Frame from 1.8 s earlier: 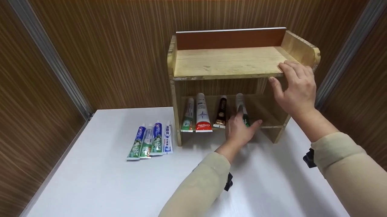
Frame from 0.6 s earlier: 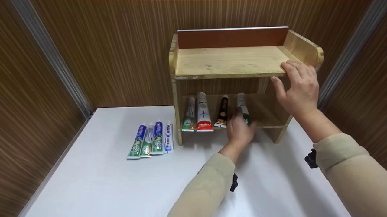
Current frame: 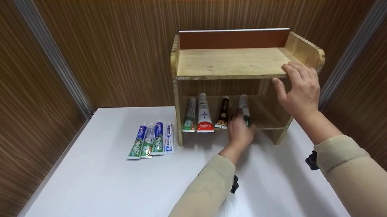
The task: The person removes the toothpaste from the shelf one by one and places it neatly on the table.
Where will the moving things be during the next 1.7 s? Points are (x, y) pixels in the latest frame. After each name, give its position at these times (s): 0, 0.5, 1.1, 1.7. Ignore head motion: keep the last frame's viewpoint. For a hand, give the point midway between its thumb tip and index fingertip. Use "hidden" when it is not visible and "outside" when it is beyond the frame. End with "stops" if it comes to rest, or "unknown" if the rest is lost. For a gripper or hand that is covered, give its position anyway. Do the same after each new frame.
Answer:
white and green toothpaste tube: hidden (247, 112) (250, 119) (241, 126)

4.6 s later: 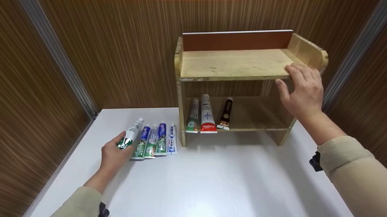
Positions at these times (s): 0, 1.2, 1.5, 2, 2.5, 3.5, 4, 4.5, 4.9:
white and green toothpaste tube: (130, 135) (129, 140) (129, 140) stops
left hand: (131, 137) (130, 141) (130, 141) (132, 142) (133, 142) (134, 142) (136, 139) (159, 140) (185, 135)

